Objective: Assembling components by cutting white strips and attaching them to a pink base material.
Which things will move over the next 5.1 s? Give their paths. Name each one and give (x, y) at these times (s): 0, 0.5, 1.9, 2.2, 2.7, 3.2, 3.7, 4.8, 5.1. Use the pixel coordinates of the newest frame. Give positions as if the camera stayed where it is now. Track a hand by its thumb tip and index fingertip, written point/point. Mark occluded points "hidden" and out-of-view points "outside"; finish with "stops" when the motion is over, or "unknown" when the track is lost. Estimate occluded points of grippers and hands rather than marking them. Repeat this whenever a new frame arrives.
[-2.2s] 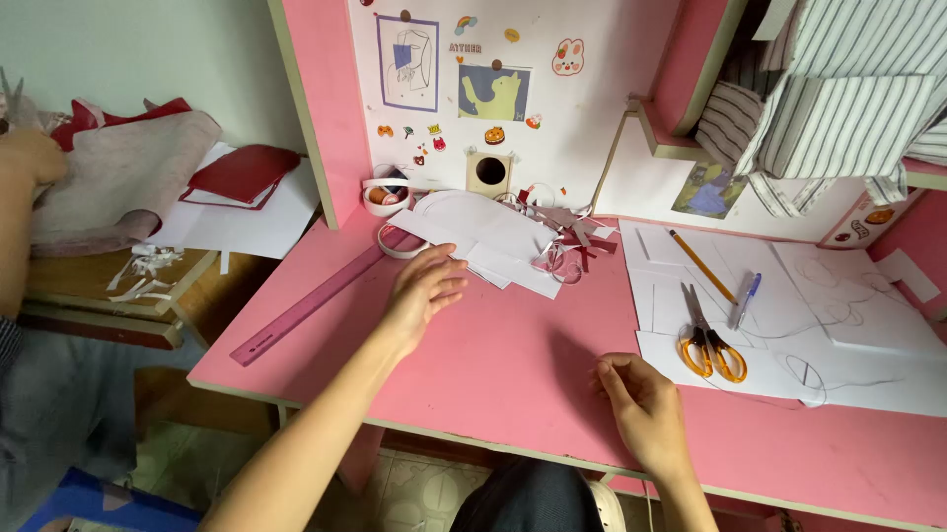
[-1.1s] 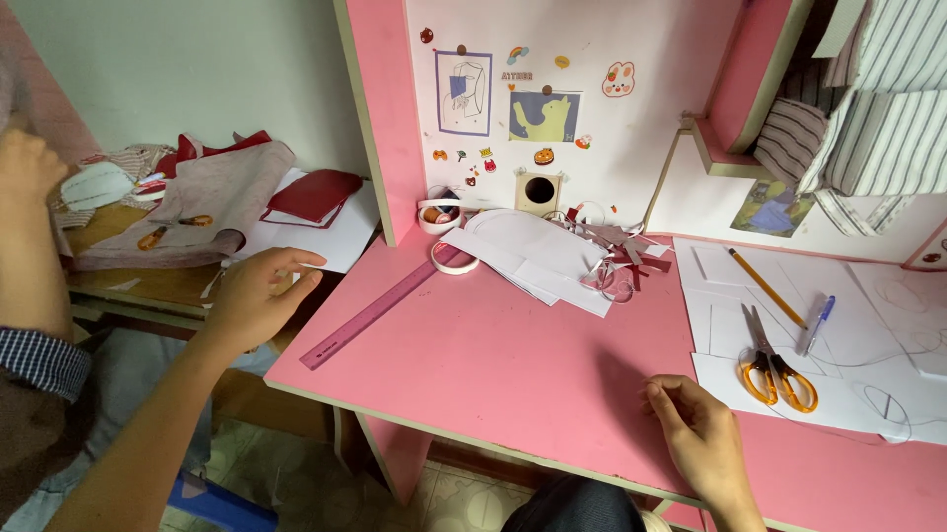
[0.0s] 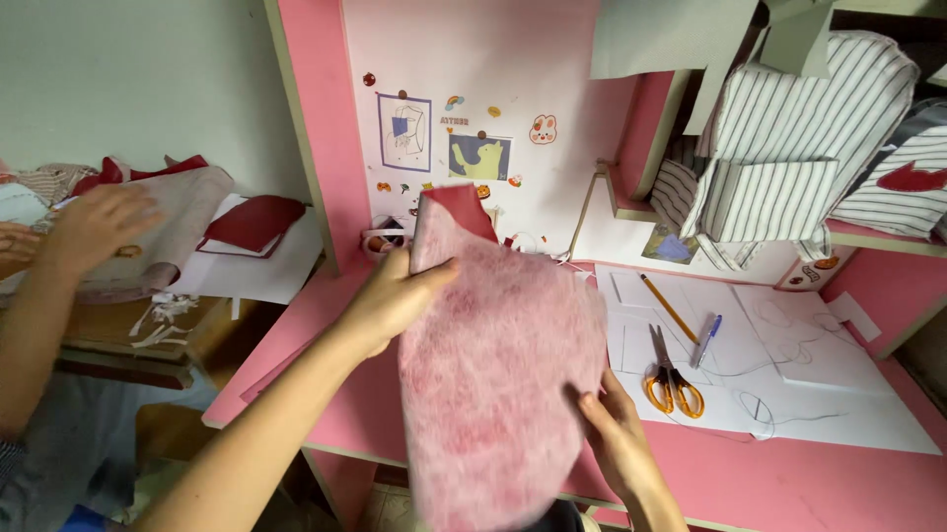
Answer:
pink fabric sheet: (500, 369) (515, 411) (466, 420) stops
wide white paper strip: hidden hidden (473, 312) (491, 357) stops
thin white tape roll: (385, 236) (385, 236) (385, 236) (385, 236) (385, 236) (385, 236) (387, 231) (368, 142) (407, 162)
left hand: (458, 265)/(463, 269) (443, 327)/(502, 338) (424, 297)/(449, 298) (444, 309)/(439, 327) (493, 355)/(493, 350) (515, 379)/(526, 355) (362, 236)/(368, 243) (358, 163)/(356, 160) (391, 182)/(395, 176)
right hand: (583, 398)/(580, 355) (565, 371)/(553, 375) (580, 390)/(588, 385) (590, 379)/(597, 361) (539, 408)/(546, 373) (540, 406)/(546, 368) (545, 405)/(550, 372) stops

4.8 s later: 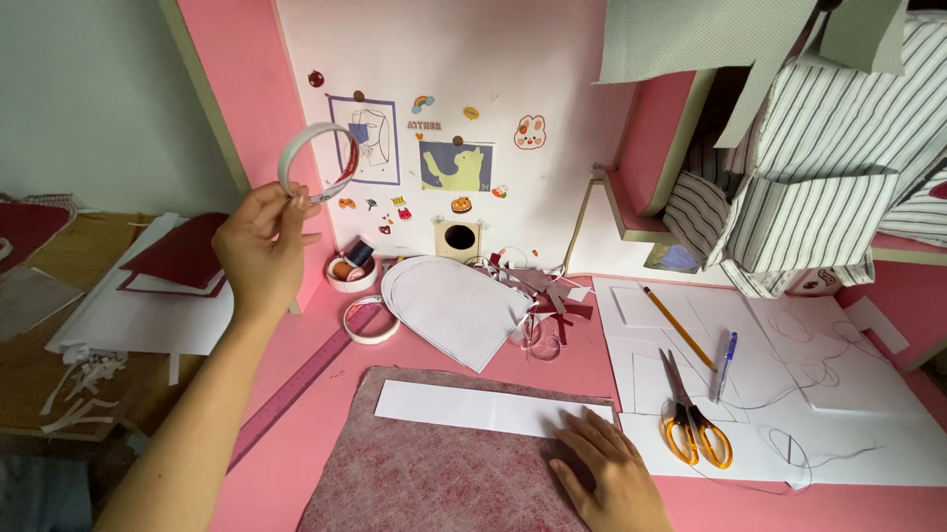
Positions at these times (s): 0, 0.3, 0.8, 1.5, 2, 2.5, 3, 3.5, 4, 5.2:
thin white tape roll: (317, 163) (366, 186) (556, 424) (550, 438) (545, 438) (522, 432) (358, 233) (354, 258) (355, 265) (349, 267)
left hand: (301, 198)/(299, 193) (345, 224)/(350, 213) (503, 429)/(513, 401) (526, 469)/(534, 461) (480, 457)/(480, 457) (516, 479)/(502, 471) (366, 243)/(366, 243) (357, 262)/(369, 256) (331, 278)/(342, 275) (369, 230)/(330, 202)
right hand: (553, 466)/(552, 429) (554, 462)/(555, 422) (590, 441)/(580, 413) (521, 477)/(521, 459) (524, 492)/(528, 468) (509, 494)/(507, 473) (559, 446)/(560, 417) (558, 444)/(560, 426) stops

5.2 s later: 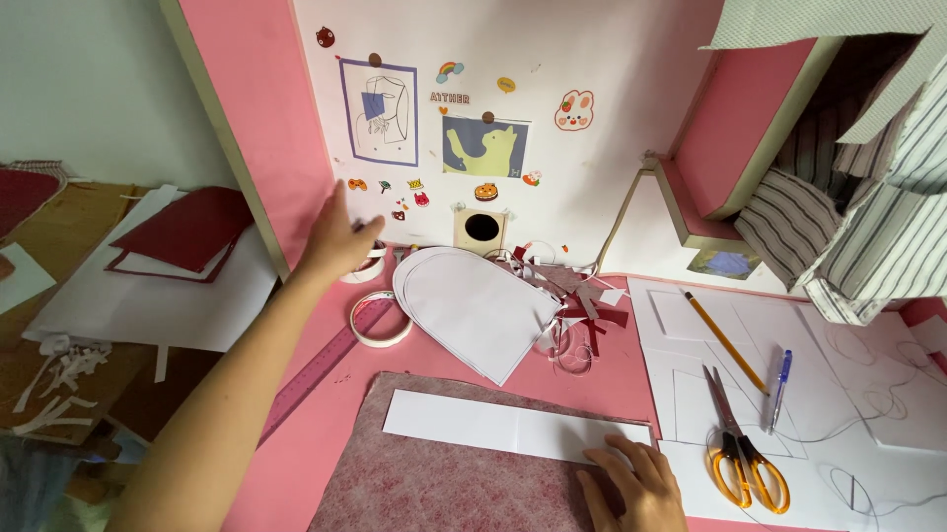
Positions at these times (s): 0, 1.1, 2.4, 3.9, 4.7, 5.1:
white tape roll with red core: (380, 318) (489, 456) outside (559, 518) (560, 509) (562, 510)
left hand: (381, 218)/(338, 182) (459, 452)/(469, 433) outside outside outside outside
right hand: (583, 472)/(589, 453) outside/(516, 484) outside outside outside outside

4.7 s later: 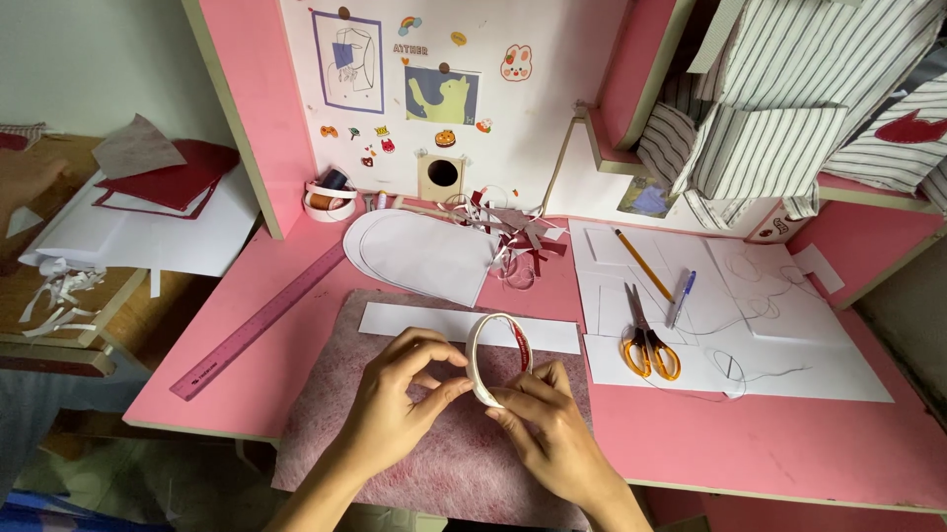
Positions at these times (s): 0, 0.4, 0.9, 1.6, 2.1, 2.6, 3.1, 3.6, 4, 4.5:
white tape roll with red core: (499, 359) (500, 358) (493, 354) (579, 364) (603, 330) (595, 325) (589, 322) (594, 321) (595, 319) (606, 316)
left hand: (467, 382)/(466, 366) (470, 378)/(464, 354) (461, 378)/(442, 373) (369, 320)/(345, 315) (365, 317)/(343, 312) (357, 322)/(342, 315) (356, 325)/(346, 317) (356, 325)/(348, 319) (354, 322)/(344, 316) (362, 342)/(362, 323)
right hand: (489, 416)/(483, 399) (491, 413)/(485, 395) (487, 408)/(480, 389) (585, 392)/(592, 374) (582, 348)/(589, 343) (586, 350)/(588, 342) (577, 348)/(579, 340) (587, 346)/(583, 334) (582, 345)/(584, 334) (594, 344)/(596, 337)

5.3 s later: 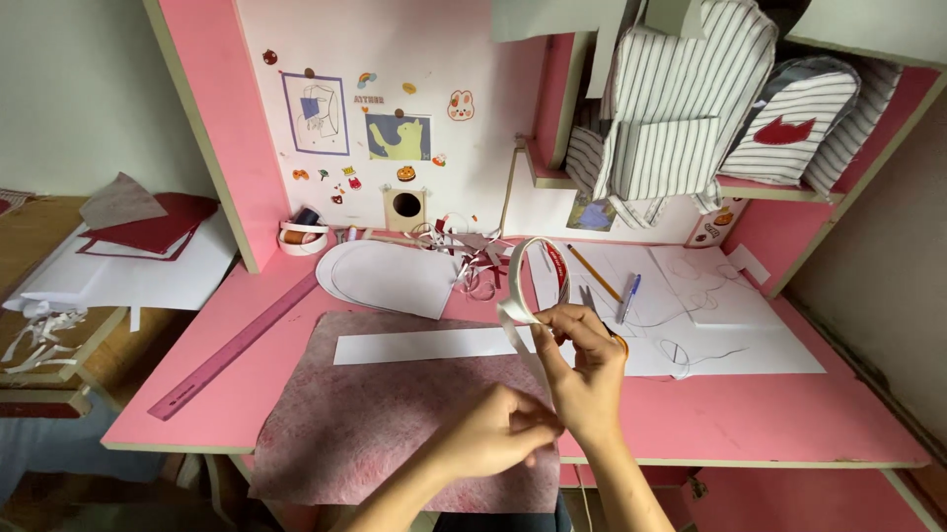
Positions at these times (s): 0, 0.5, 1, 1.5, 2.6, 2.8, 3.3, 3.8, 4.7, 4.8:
white tape roll with red core: (539, 279) (552, 293) (524, 305) (508, 331) (480, 346) (481, 345) (491, 350) (489, 351) (492, 354) (481, 347)
orange-handled scissors: (596, 322) (596, 322) (596, 322) (600, 329) (641, 276) (640, 318) (730, 332) (625, 339) (593, 316) (604, 294)
narrow white tape strip: hidden hidden hidden hidden hidden hidden hidden hidden (426, 294) (408, 286)
left hand: (556, 432)/(560, 447) (540, 354)/(525, 307) (539, 352)/(530, 310) (522, 360)/(528, 304) (482, 366)/(500, 332) (489, 359)/(511, 326) (496, 367)/(521, 337) (495, 365)/(514, 328) (487, 378)/(502, 295) (473, 365)/(481, 282)
right hand: (537, 327)/(532, 321) (552, 348)/(548, 338) (524, 348)/(529, 326) (598, 340)/(614, 356) (678, 299)/(663, 262) (656, 345)/(640, 321) (766, 344)/(733, 318) (647, 379)/(616, 336) (596, 346)/(587, 307) (603, 324)/(602, 286)

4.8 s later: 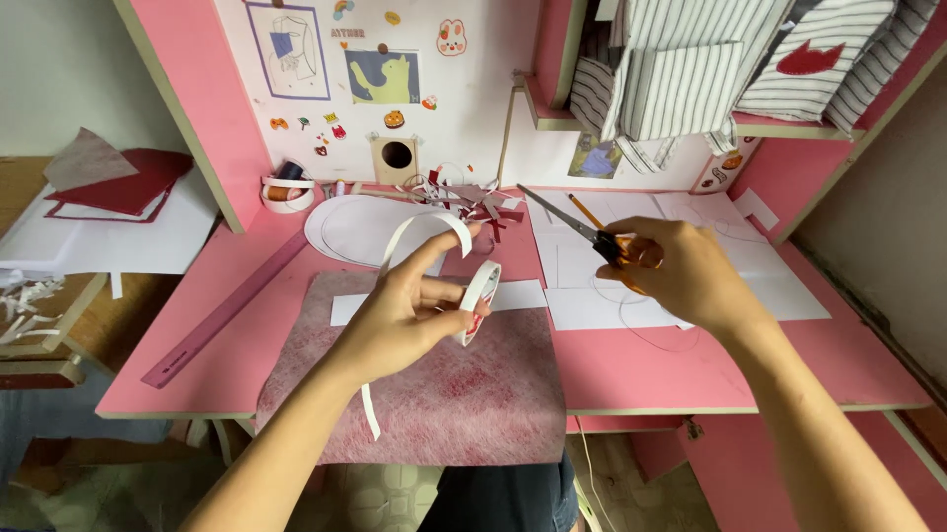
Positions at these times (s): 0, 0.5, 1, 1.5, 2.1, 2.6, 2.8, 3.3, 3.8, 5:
white tape roll with red core: (478, 303) (317, 185) (291, 160) (283, 172) stops
orange-handled scissors: (607, 244) (488, 287) (474, 311) (474, 293) (628, 303) (724, 328) (779, 357) outside outside (828, 521)
narrow white tape strip: (397, 239) (266, 157) (264, 147) (336, 140) (427, 307) (487, 322) (551, 352) (722, 332) (750, 441) (657, 385)
left hand: (470, 323)/(476, 233) (315, 176)/(320, 124) (316, 170)/(308, 119) (384, 174)/(392, 158) (461, 344)/(458, 315) (408, 350)/(438, 338) (509, 447)/(529, 395) outside (632, 500)/(601, 478) (650, 384)/(646, 371)
right hand: (606, 276)/(605, 235) (502, 304)/(491, 275) (470, 323)/(478, 296) (481, 321)/(479, 286) (566, 330)/(584, 293) (653, 352)/(683, 320) (748, 388)/(722, 340) outside outside (792, 530)/(777, 531)

